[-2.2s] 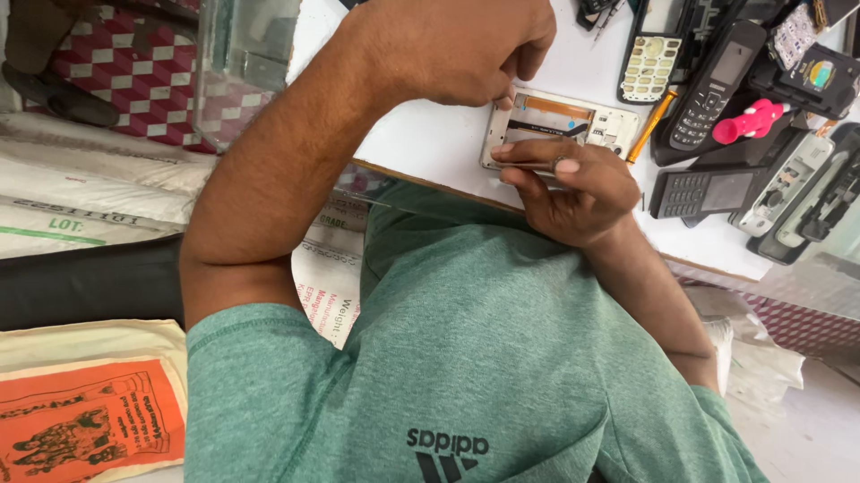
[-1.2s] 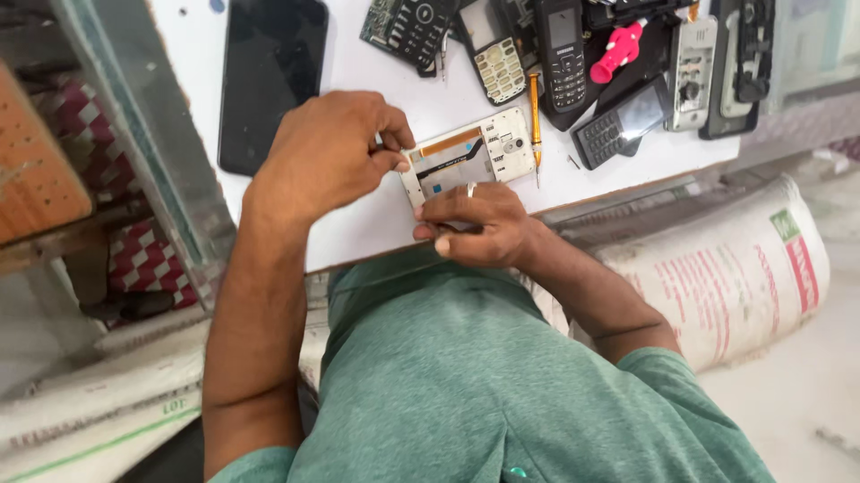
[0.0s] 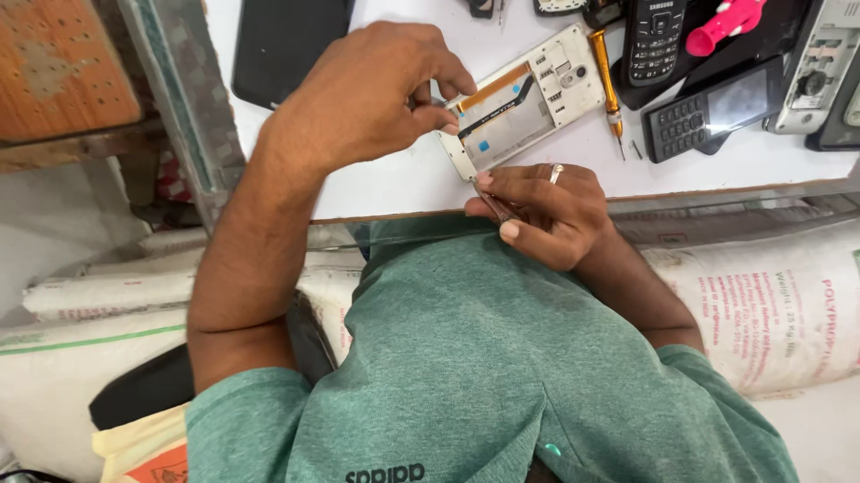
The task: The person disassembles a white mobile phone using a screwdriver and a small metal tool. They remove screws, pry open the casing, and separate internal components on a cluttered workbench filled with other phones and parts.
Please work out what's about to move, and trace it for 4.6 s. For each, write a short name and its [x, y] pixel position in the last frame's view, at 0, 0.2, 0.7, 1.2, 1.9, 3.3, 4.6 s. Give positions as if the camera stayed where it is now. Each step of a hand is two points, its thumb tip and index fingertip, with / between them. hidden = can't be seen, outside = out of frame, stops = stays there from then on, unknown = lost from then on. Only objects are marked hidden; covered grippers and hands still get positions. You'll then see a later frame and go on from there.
white smartphone with open back: [521, 103] [521, 112] [521, 107] [521, 112] [521, 124] [528, 156] [559, 139]
thin dark metal tool: [494, 208] [493, 220] [501, 214] [517, 195] [496, 191] hidden hidden
left hand: [456, 121]/[466, 89] [458, 124]/[470, 96] [450, 117]/[466, 98] [463, 111]/[479, 81] [472, 95]/[494, 67] [460, 220]/[480, 125] [474, 196]/[504, 109]
right hand: [466, 211]/[498, 222] [465, 216]/[495, 228] [469, 209]/[507, 223] [487, 198]/[544, 202] [474, 197]/[530, 191] [462, 226]/[490, 232] [480, 222]/[492, 222]

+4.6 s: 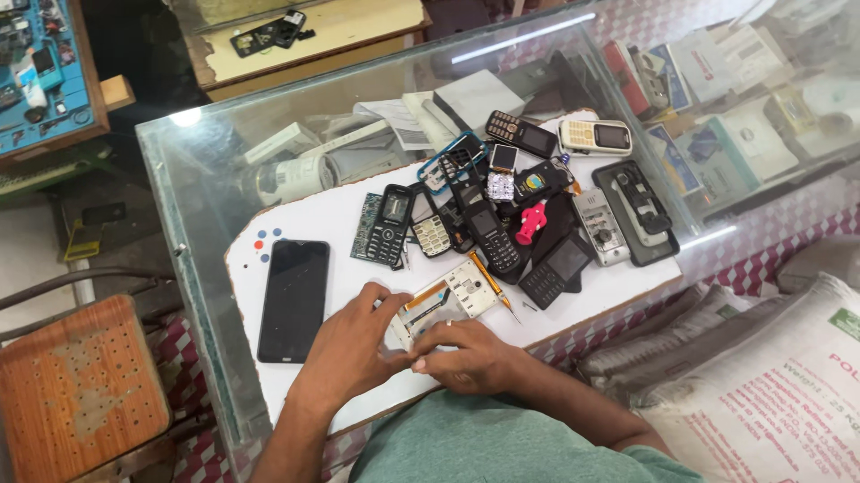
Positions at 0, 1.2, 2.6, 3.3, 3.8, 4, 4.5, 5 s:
white smartphone with open back: [445, 305] [438, 288] [456, 279] [449, 287] [435, 293] stops
thin dark metal tool: hidden hidden hidden [452, 315] [435, 328] [432, 326] [429, 337] [426, 331]
left hand: [412, 358]/[408, 301] [387, 348]/[400, 313] [417, 334]/[425, 320] [411, 295]/[411, 273] [405, 300]/[401, 278] [404, 297]/[399, 278] [412, 313]/[403, 290] [412, 312]/[402, 289]
right hand: [421, 374]/[415, 369] [421, 359]/[410, 354] [440, 333]/[464, 313] [448, 326]/[465, 302] [432, 335]/[443, 312] [429, 335]/[437, 312] [418, 340]/[428, 330] [424, 338]/[431, 320]

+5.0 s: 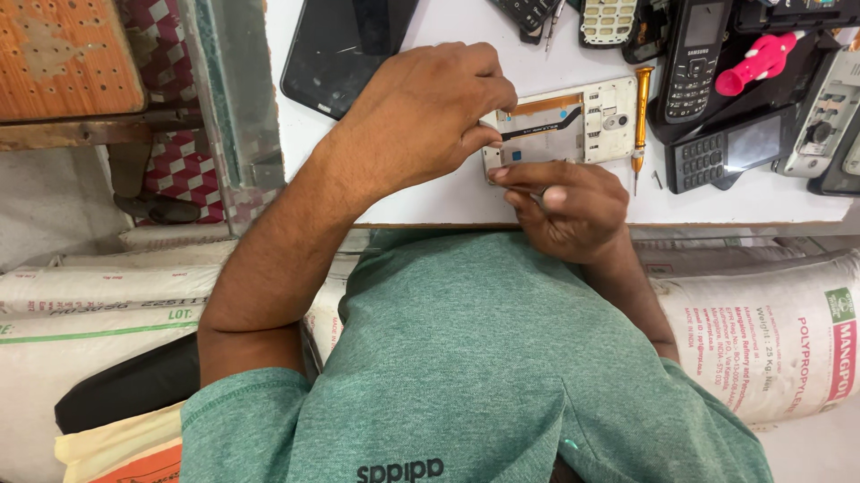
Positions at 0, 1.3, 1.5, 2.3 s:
white smartphone with open back: [559, 130] [563, 138] [551, 129] [563, 103]
thin dark metal tool: [524, 189] [537, 165] hidden hidden
small white plastic cover piece: hidden [489, 141] [457, 122] [449, 87]
left hand: [500, 146]/[503, 105] [477, 144]/[483, 121] [464, 137]/[478, 114] [443, 112]/[462, 77]
right hand: [508, 193]/[551, 182] [520, 177]/[571, 166] [491, 196]/[488, 188] [504, 179]/[504, 181]

